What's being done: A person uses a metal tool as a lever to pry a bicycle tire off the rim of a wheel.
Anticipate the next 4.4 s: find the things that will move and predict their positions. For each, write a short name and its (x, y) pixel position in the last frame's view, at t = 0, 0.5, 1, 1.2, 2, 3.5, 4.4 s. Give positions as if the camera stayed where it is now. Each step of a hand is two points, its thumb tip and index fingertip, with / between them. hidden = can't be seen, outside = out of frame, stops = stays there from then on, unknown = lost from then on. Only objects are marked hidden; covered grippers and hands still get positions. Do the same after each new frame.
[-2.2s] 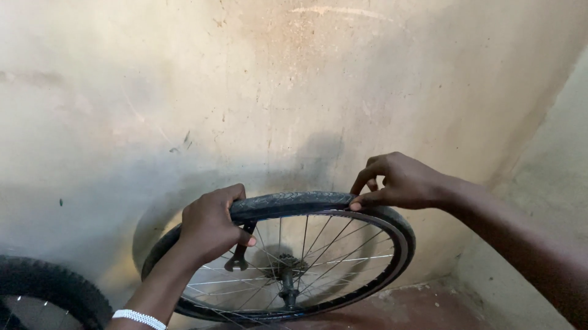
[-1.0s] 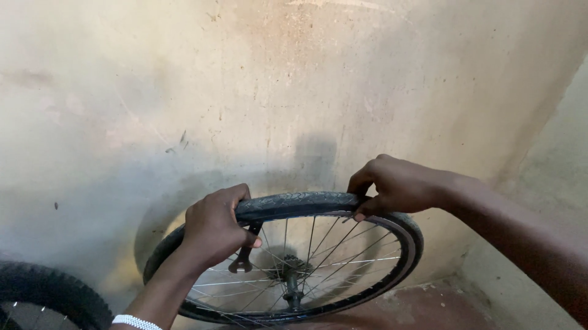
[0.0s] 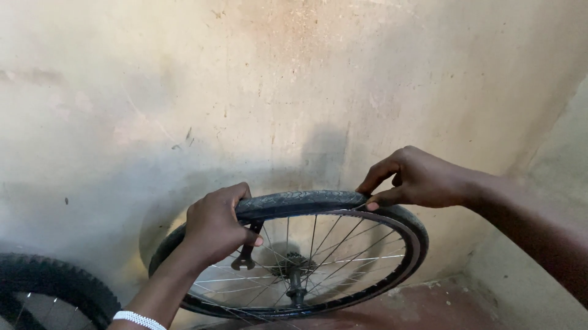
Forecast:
bicycle wheel with thin black tire: (292, 261) (294, 264) (295, 262) (293, 262) (293, 263) (296, 272) (299, 273)
flat black wrench: (248, 248) (248, 252) (251, 250) (249, 251) (248, 250) (253, 260) (259, 256)
left hand: (263, 243)/(250, 217) (261, 245)/(249, 218) (266, 245)/(253, 217) (264, 243)/(252, 218) (264, 242)/(248, 217) (270, 257)/(253, 226) (274, 247)/(265, 218)
right hand: (366, 206)/(359, 200) (371, 205)/(362, 201) (363, 213)/(352, 206) (371, 210)/(359, 202) (368, 206)/(362, 200) (375, 221)/(383, 216) (383, 231)/(375, 206)

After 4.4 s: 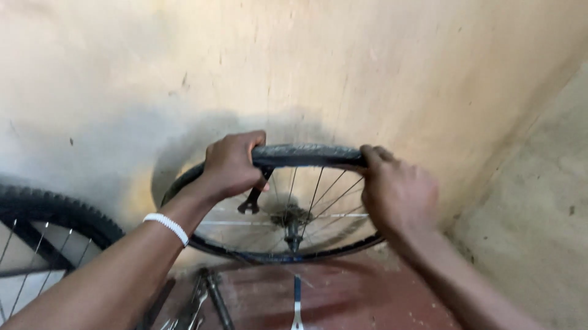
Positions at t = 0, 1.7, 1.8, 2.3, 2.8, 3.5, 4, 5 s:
bicycle wheel with thin black tire: (289, 211) (278, 206) (279, 210) (279, 209) (288, 206) stops
flat black wrench: (254, 194) (237, 193) (237, 193) (233, 191) (244, 190) (246, 198) (243, 191) (234, 196)
small screwdriver with dark handle: hidden (335, 169) (348, 174) (387, 156) (381, 161) (380, 157) (378, 154) (379, 142)
left hand: (269, 187)/(261, 161) (254, 184)/(238, 158) (251, 185)/(237, 160) (247, 186)/(232, 160) (259, 186)/(264, 145) (258, 194)/(269, 153) (256, 185)/(267, 145) (245, 197)/(257, 155)
right hand: (368, 176)/(364, 154) (331, 178)/(326, 183) (344, 176)/(345, 189) (378, 173)/(379, 172) (390, 164)/(384, 161) (364, 169)/(364, 148) (386, 154)/(390, 155) (356, 166)/(367, 165)

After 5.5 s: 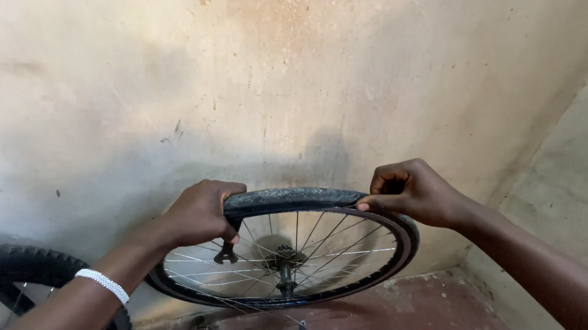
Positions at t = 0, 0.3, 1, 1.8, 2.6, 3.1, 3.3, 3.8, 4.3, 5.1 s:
bicycle wheel with thin black tire: (284, 255) (283, 253) (285, 257) (288, 258) (292, 268) (287, 272) (290, 274) (284, 272) (271, 273) (271, 276)
flat black wrench: (229, 245) (228, 242) (229, 248) (237, 247) (238, 260) (240, 266) (239, 271) (234, 269) (206, 260) (206, 245)
small screwdriver with dark handle: (358, 204) (357, 204) (358, 206) (365, 205) (371, 217) (375, 223) (377, 226) (359, 220) (389, 213) (376, 217)
left hand: (238, 242)/(250, 196) (238, 239)/(250, 192) (240, 247)/(254, 199) (251, 244)/(265, 200) (248, 259)/(271, 212) (256, 257)/(280, 208) (251, 251)/(267, 237) (242, 252)/(257, 235) (216, 257)/(223, 224) (334, 234)/(326, 202)
right hand: (363, 207)/(373, 207) (362, 208)/(372, 207) (365, 204)/(384, 205) (374, 199)/(394, 201) (383, 225)/(403, 221) (385, 231)/(385, 223) (382, 250)/(384, 248) (335, 246)/(338, 231) (366, 233)/(386, 208) (358, 228)/(371, 204)

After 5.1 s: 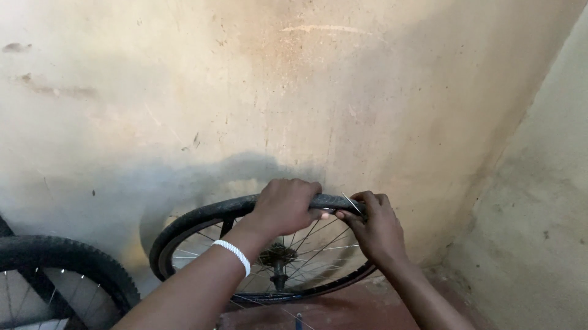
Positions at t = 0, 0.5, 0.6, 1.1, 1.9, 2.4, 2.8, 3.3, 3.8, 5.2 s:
bicycle wheel with thin black tire: (276, 253) (279, 253) (279, 253) (271, 253) (259, 253) (257, 250) (259, 250) (259, 257) (259, 255) (273, 254)
flat black wrench: (227, 227) (231, 228) (230, 228) (211, 245) (194, 257) (196, 253) (197, 255) (197, 259) (211, 250) (218, 249)
small screwdriver with dark handle: (356, 207) (369, 200) (365, 203) (357, 217) (327, 204) (327, 201) (327, 202) (328, 210) hidden (373, 226)
left hand: (323, 218)/(317, 196) (326, 214)/(317, 203) (325, 212)/(321, 200) (325, 208)/(312, 197) (311, 208)/(293, 202) (312, 205)/(294, 200) (313, 203)/(295, 201) (313, 210)/(297, 207) (318, 218)/(318, 209) (329, 201)/(318, 196)
right hand: (342, 216)/(352, 198) (365, 207)/(364, 206) (366, 207)/(364, 209) (363, 212)/(364, 219) (332, 198)/(332, 206) (333, 196)/(337, 210) (331, 197)/(338, 210) (333, 205)/(333, 213) (344, 219)/(348, 221) (373, 228)/(373, 232)

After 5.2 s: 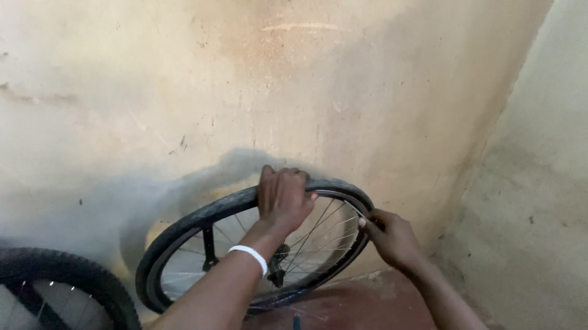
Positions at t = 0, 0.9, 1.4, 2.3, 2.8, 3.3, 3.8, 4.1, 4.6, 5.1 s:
bicycle wheel with thin black tire: (265, 250) (289, 254) (291, 256) (292, 258) (290, 258) (283, 254) (288, 256) stops
flat black wrench: (209, 248) (189, 264) (203, 277) (207, 279) (204, 274) (185, 264) (198, 270) (202, 274) (202, 273) (198, 271)
small screwdriver with dark handle: (362, 218) (343, 196) (330, 201) (333, 191) (329, 216) (329, 189) (329, 191) (333, 191) (332, 198) (330, 204)
left hand: (317, 195)/(306, 191) (308, 191)/(299, 191) (312, 196)/(304, 191) (319, 199)/(305, 194) (322, 201)/(312, 194) (293, 195)/(292, 185) (308, 192)/(306, 185) (315, 194)/(311, 189) (317, 195)/(313, 190) (309, 195)/(312, 186)
right hand: (361, 219)/(362, 224) (347, 197)/(347, 201) (336, 196)/(339, 206) (337, 189)/(335, 190) (331, 228)/(329, 238) (331, 200)/(327, 194) (339, 191)/(338, 202) (341, 191)/(341, 202) (338, 191)/(336, 198) (331, 214)/(330, 217)

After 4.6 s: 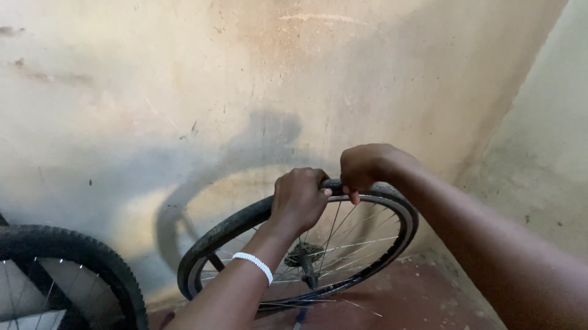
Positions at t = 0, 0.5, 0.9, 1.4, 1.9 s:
flat black wrench: (216, 262) (213, 260) (218, 260) (214, 265) (218, 280)
small screwdriver with dark handle: (344, 194) (342, 200) (341, 204) (345, 202) (353, 217)
left hand: (331, 192)/(326, 186) (323, 191)/(325, 182) (335, 180)/(329, 192) (325, 201)/(325, 180) (334, 209)/(329, 189)
right hand: (351, 188)/(348, 195) (343, 210)/(341, 213) (336, 222)/(337, 220) (350, 217)/(347, 214) (353, 230)/(348, 224)

